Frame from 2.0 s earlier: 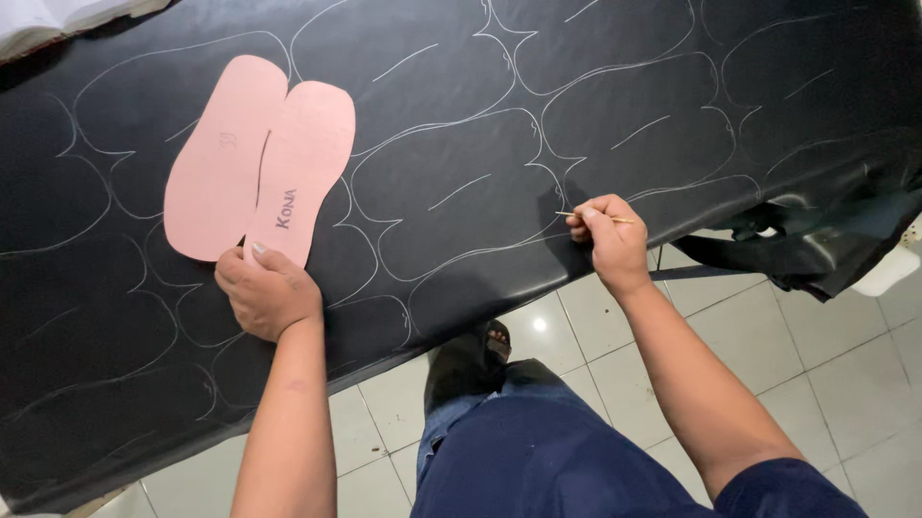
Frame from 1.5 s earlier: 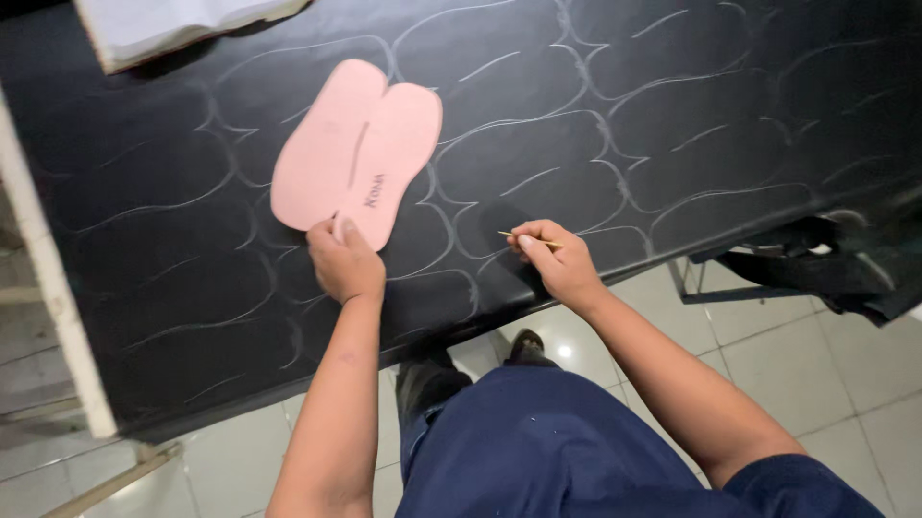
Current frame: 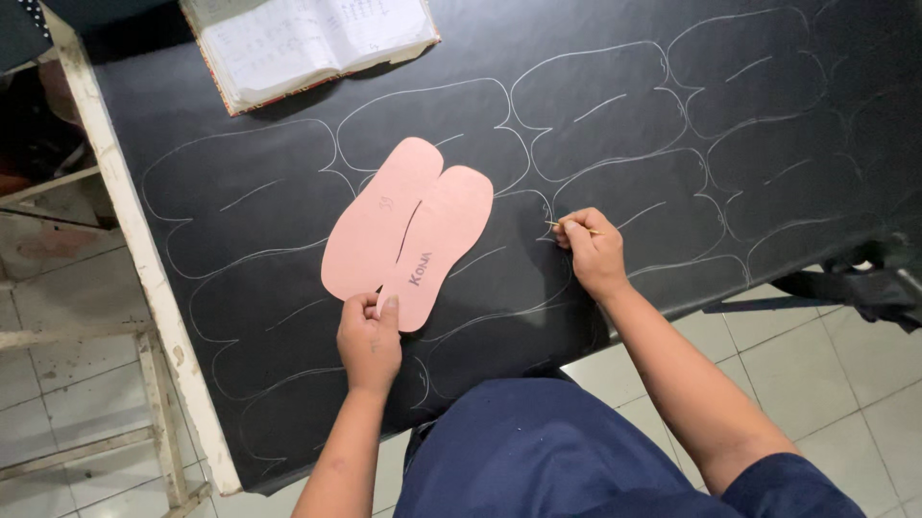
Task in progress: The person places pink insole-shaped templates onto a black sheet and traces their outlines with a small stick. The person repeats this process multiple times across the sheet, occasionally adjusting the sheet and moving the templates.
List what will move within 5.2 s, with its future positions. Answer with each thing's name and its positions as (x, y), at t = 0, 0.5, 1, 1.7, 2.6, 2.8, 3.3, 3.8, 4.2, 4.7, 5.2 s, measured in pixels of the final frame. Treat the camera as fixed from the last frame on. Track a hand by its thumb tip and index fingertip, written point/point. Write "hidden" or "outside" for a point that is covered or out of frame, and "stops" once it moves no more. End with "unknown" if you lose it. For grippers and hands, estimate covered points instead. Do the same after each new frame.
pink insole template marked KONA 39: (408, 233) (409, 234) (410, 236) (397, 237) (250, 255) (248, 254) stops
thin gold marking stick: (573, 227) (547, 158) (542, 125) (513, 114) (359, 141) (374, 154) (381, 194) (402, 253) (409, 267) (421, 313) (475, 318)
left hand: (392, 298)/(378, 301) (387, 298)/(380, 298) (387, 298)/(381, 299) (374, 305)/(369, 306) (255, 327)/(242, 332) stops
right hand: (568, 218)/(560, 221) (540, 153)/(533, 148) (537, 116)/(528, 113) (512, 107)/(505, 112) (349, 138)/(343, 142) (366, 147)/(360, 154) (373, 192)/(366, 194) (397, 253)/(388, 252) (401, 264)/(394, 271) (416, 313)/(405, 309) (480, 296)/(466, 315)

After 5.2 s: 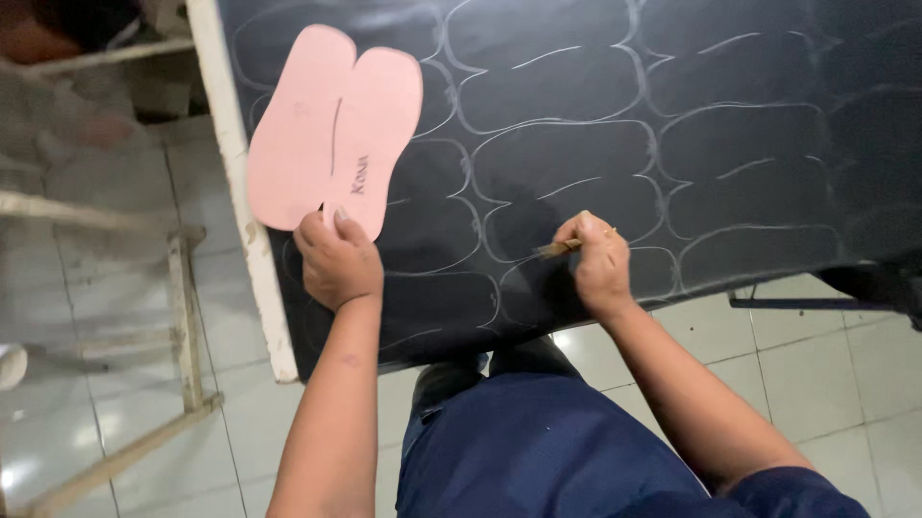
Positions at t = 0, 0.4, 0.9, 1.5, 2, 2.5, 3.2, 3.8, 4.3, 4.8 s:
pink insole template marked KONA 39: (334, 135) (350, 135) (352, 138) (352, 138) (352, 138) (352, 138) (343, 138) outside outside outside
thin gold marking stick: (573, 242) (779, 271) (797, 283) (820, 324) (849, 335) (828, 343) (825, 333) (836, 341) (845, 349) hidden
black leather sheet: (591, 144) (591, 144) (600, 132) (597, 155) (599, 164) (601, 176) (597, 150) (603, 152) (636, 171) (635, 145)
left hand: (342, 214)/(322, 217) (382, 222)/(339, 206) (587, 313)/(605, 288) (619, 353)/(634, 317) (594, 346)/(610, 315) (620, 369)/(635, 332) (391, 205)/(320, 208) outside (651, 292)/(634, 208) (621, 218)/(600, 163)
right hand: (586, 219)/(562, 239) (776, 233)/(784, 240) (792, 246)/(753, 266) (805, 283)/(786, 299) (806, 314)/(809, 322) (783, 325)/(786, 339) (780, 313)/(782, 327) (783, 315)/(788, 328) (799, 334)/(807, 346) (778, 333)/(784, 352)

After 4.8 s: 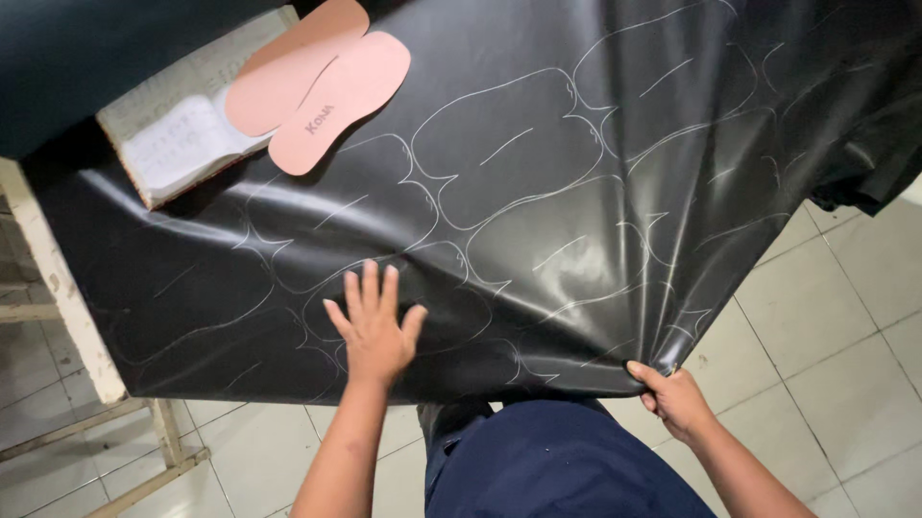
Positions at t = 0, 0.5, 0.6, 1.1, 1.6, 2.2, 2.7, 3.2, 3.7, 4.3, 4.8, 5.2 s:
pink insole template marked KONA 39: (317, 86) (317, 86) (317, 86) (317, 86) (317, 86) (317, 86) (317, 86) (317, 86) (304, 9) (460, 76) (480, 66) (480, 60)
thin gold marking stick: hidden hidden hidden outside outside outside outside outside (397, 23) outside outside outside
black leather sheet: (468, 216) (479, 198) (485, 185) (486, 84) stops
open notebook: (205, 115) (205, 115) (205, 115) (219, 115) (237, 122) (237, 122) (248, 139) outside outside stops
blue-grey roll of material: (115, 50) (115, 50) (115, 50) outside outside outside outside outside outside stops
left hand: (423, 310)/(389, 270) (380, 279)/(350, 250) (373, 273)/(350, 250) (255, 213)/(202, 201) (165, 108)/(59, 110) (151, 8)/outside (277, 216)/(238, 177) (226, 67)/(178, 27) (260, 89)/(213, 72) (454, 118)/(451, 120) (472, 101)/(456, 111) (473, 96)/(453, 107)
right hand: (631, 364)/(639, 382) (622, 356)/(636, 380) (619, 294)/(629, 297) outside outside outside outside unknown

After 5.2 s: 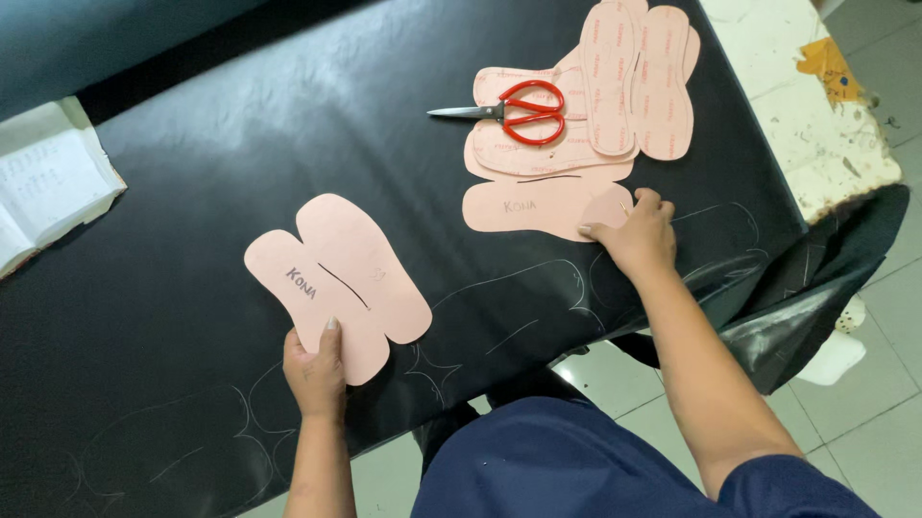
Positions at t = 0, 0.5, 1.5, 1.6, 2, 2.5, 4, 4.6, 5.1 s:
pink insole template marked KONA 39: (339, 286) (339, 282) (339, 295) (341, 295) (331, 329) (378, 302) hidden hidden hidden
pink insole template marked KONA 38: (547, 183) (545, 181) (384, 255) (325, 275) (339, 304) (362, 277) (110, 450) outside outside
thin gold marking stick: (664, 163) (635, 188) hidden hidden hidden hidden (310, 326) hidden hidden
left hand: (331, 322)/(321, 319) (332, 317)/(321, 312) (329, 322)/(336, 306) (327, 322)/(339, 306) (332, 329)/(347, 312) (378, 306)/(397, 303) (73, 490)/(105, 455) outside/(0, 416) (47, 447)/(44, 434)
right hand: (585, 232)/(645, 193) (600, 214)/(632, 203) (467, 317)/(460, 289) (446, 331)/(428, 308) (440, 341)/(417, 328) (490, 295)/(485, 283) (282, 344)/(285, 348) (82, 424)/(107, 406) (153, 358)/(176, 334)

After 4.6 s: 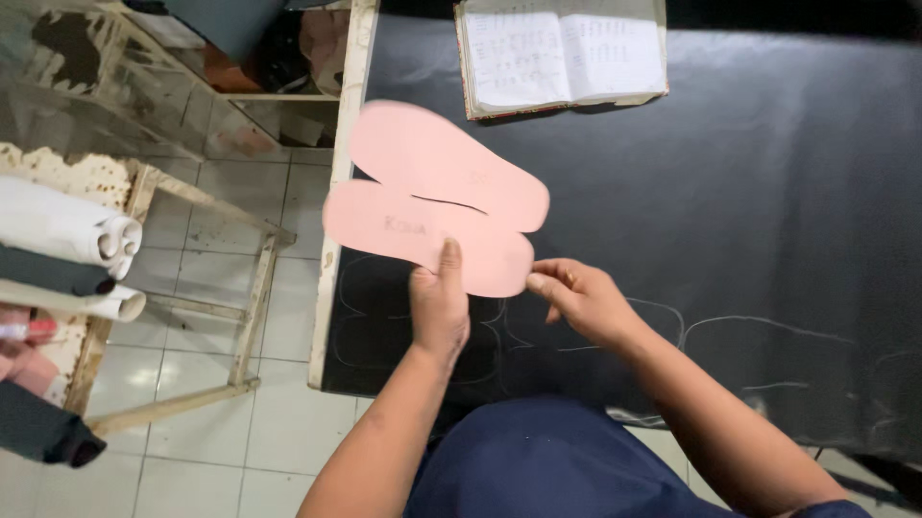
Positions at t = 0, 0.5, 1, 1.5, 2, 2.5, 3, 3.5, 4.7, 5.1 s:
pink insole template marked KONA 38: (436, 201) (478, 207) (443, 202) (441, 206) (438, 205) stops
thin gold marking stick: hidden hidden hidden (553, 243) (552, 244) (544, 243) (542, 243) (541, 243) (479, 209) (469, 229)
left hand: (454, 244)/(466, 234) (418, 272)/(416, 259) (385, 248)/(377, 222) (379, 250)/(373, 225) (377, 249)/(371, 225) (376, 249)/(372, 224) (375, 249)/(371, 223) (376, 249)/(370, 223) (505, 296)/(498, 249) (504, 286)/(498, 253)
right hand: (535, 281)/(531, 274) (545, 250)/(565, 240) (522, 243)/(544, 229) (518, 248)/(544, 233) (516, 247)/(541, 234) (513, 248)/(539, 234) (513, 246)/(538, 231) (514, 247)/(537, 229) (471, 211)/(474, 216) (465, 228)/(466, 225)

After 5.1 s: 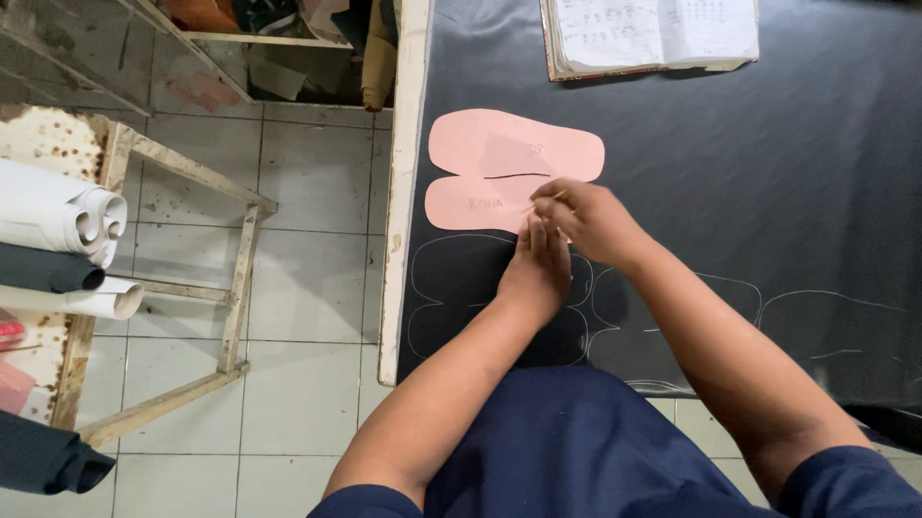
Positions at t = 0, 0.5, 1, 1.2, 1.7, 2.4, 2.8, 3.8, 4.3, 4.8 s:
thin gold marking stick: (546, 203) (511, 226) (477, 183) (463, 164) (423, 114) (615, 138) (592, 179) (547, 176) (500, 175) (560, 169)
left hand: (563, 262)/(555, 227) (565, 271)/(560, 241) (565, 256)/(571, 223) (564, 271)/(565, 233) (553, 259)/(557, 230) (540, 238)/(551, 227) (538, 212)/(539, 217) (526, 232)/(534, 219) stops
right hand: (544, 203)/(539, 199) (508, 232)/(509, 227) (418, 191)/(421, 190) (446, 168)/(449, 166) (410, 111)/(418, 111) (608, 136)/(610, 133) (587, 182)/(587, 178) (549, 176)/(547, 172) (499, 174)/(497, 169) (553, 167)/(555, 165)

